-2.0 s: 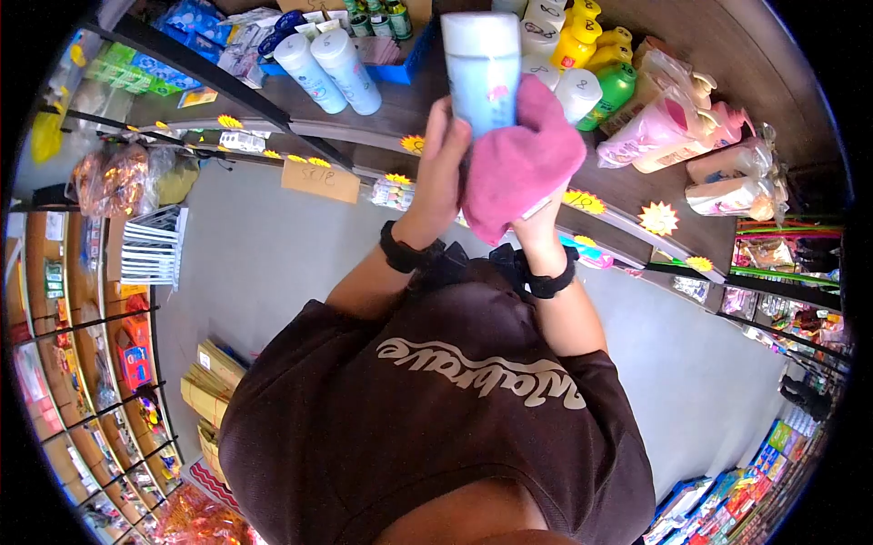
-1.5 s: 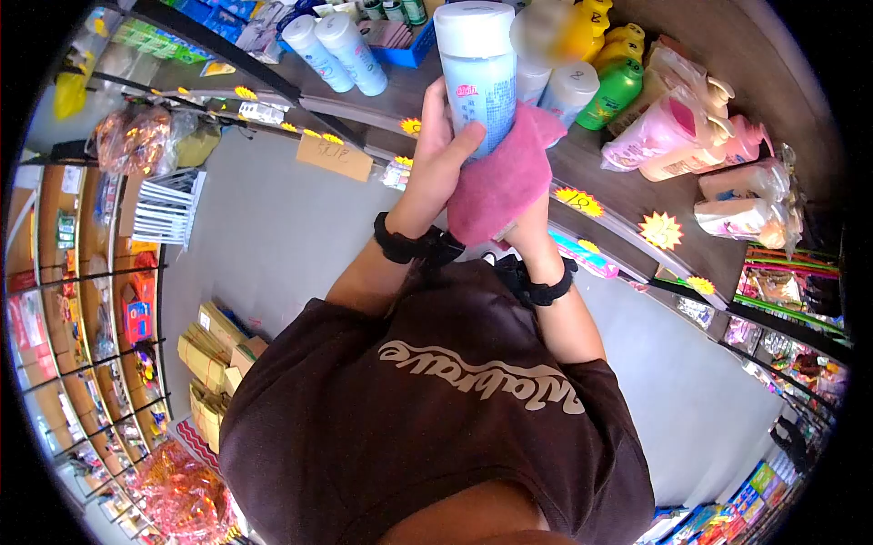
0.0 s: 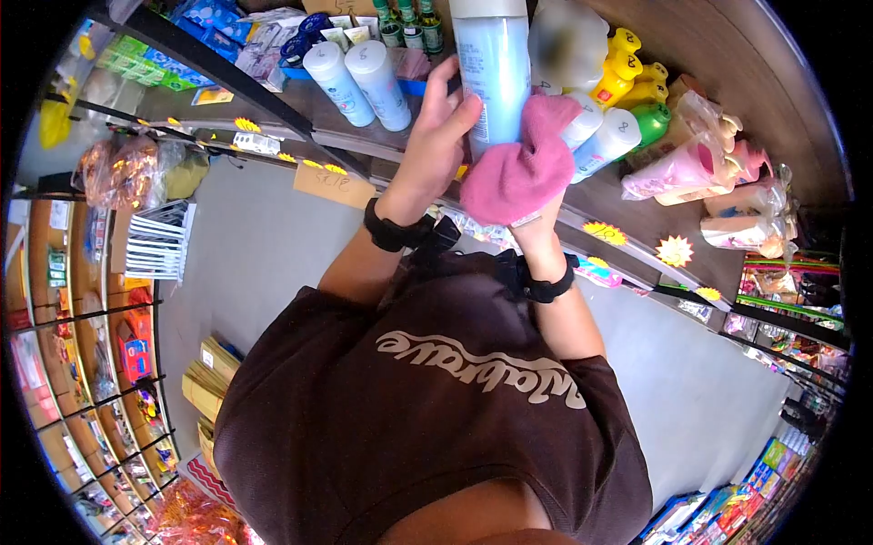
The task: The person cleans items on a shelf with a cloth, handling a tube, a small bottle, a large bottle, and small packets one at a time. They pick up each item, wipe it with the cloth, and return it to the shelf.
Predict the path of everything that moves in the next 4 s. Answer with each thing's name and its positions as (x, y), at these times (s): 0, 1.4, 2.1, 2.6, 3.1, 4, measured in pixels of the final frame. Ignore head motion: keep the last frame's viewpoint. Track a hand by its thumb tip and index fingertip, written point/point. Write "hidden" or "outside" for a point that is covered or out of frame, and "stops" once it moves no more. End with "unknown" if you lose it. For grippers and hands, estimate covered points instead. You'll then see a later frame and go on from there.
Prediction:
pink cleaning cloth: (522, 168) (534, 179) (581, 190) stops
light blue bottle with white cap: (492, 71) (460, 75) (487, 26) (481, 17) (482, 28) (482, 28)
light blue bottle with white cap: hidden (541, 32) (541, 32) (541, 32) (542, 33) (488, 45)
left hand: (483, 95)/(471, 54) (480, 89)/(456, 45) (496, 24)/(479, 1) (489, 20)/outside (553, 24)/outside (513, 69)/(469, 7)
right hand: (492, 148)/(523, 100) (510, 162)/(530, 123) (566, 195)/(615, 168) (562, 185)/(609, 161) (571, 191)/(615, 167) (572, 177)/(604, 132)

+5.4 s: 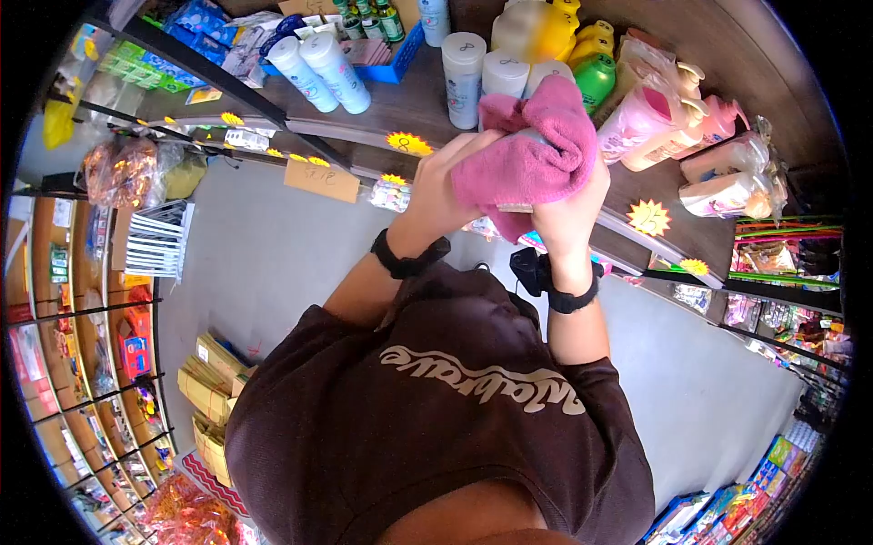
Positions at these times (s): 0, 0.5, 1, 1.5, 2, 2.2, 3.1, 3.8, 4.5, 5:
pink cleaning cloth: (529, 157) (470, 139) (396, 139) (406, 113) (411, 146) (408, 156) (433, 110) (429, 108) (423, 126) (436, 114)
light blue bottle with white cap: (516, 153) (446, 114) (389, 96) (385, 116) (397, 97) (379, 73) (420, 76) (423, 73) (398, 71) (430, 86)
left hand: (507, 188)/(502, 134) (445, 154)/(416, 91) (406, 144)/(358, 68) (392, 162)/(381, 77) (405, 138)/(368, 72) (357, 95)/(349, 48) (398, 97)/(421, 76) (425, 112)/(407, 66) (357, 76)/(390, 61) (427, 133)/(424, 85)
right hand: (518, 147)/(542, 122) (446, 127)/(486, 93) (375, 122)/(418, 72) (379, 126)/(415, 74) (375, 134)/(425, 70) (373, 140)/(406, 82) (391, 118)/(411, 74) (398, 102)/(428, 63) (388, 128)/(413, 84) (406, 98)/(454, 51)

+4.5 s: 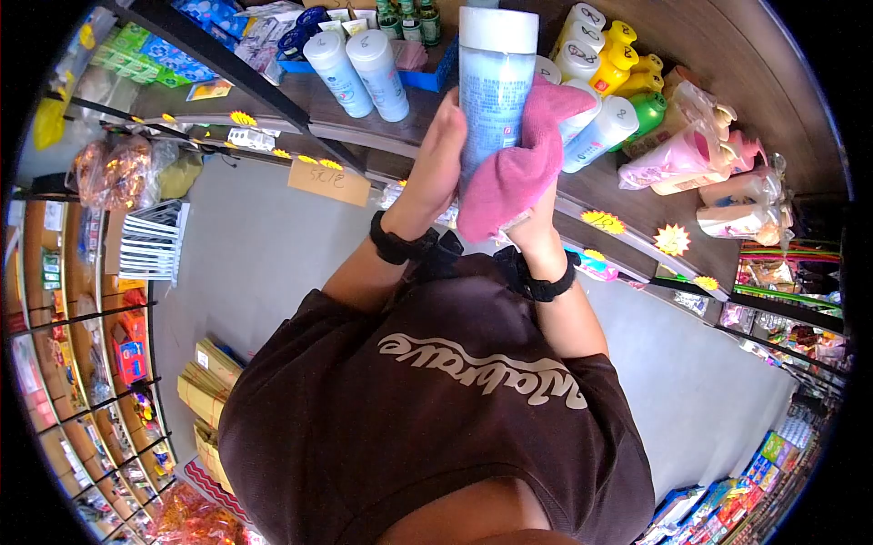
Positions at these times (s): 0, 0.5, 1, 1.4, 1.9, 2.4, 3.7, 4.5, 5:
pink cleaning cloth: (521, 166) (543, 159) (538, 160) (532, 146) (496, 177) (485, 183) (566, 148) (572, 141) (579, 152)
light blue bottle with white cap: (492, 98) (527, 121) (538, 123) (541, 116) (466, 79) (472, 78) (472, 42) (470, 28) (470, 29)
left hand: (455, 100)/(477, 82) (517, 170)/(513, 116) (519, 180)/(516, 118) (516, 167)/(510, 120) (450, 87)/(448, 50) (436, 75)/(465, 59) (478, 45)/(460, 21) (484, 41)/(459, 14) (469, 52)/(441, 24)
right hand: (482, 162)/(511, 117) (516, 137)/(561, 91) (519, 134)/(568, 93) (508, 129)/(576, 93) (482, 157)/(505, 114) (476, 157)/(493, 130) (581, 156)/(598, 135) (587, 151)/(602, 129) (597, 164)/(615, 140)

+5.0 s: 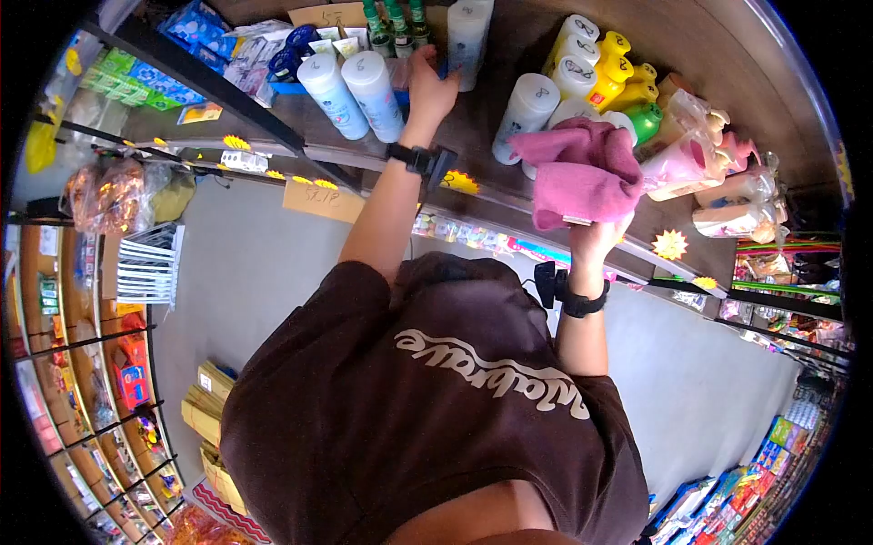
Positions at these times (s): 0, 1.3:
light blue bottle with white cap: (524, 117) (521, 37)
left hand: (464, 70)/(435, 42) (527, 47)/(498, 19)

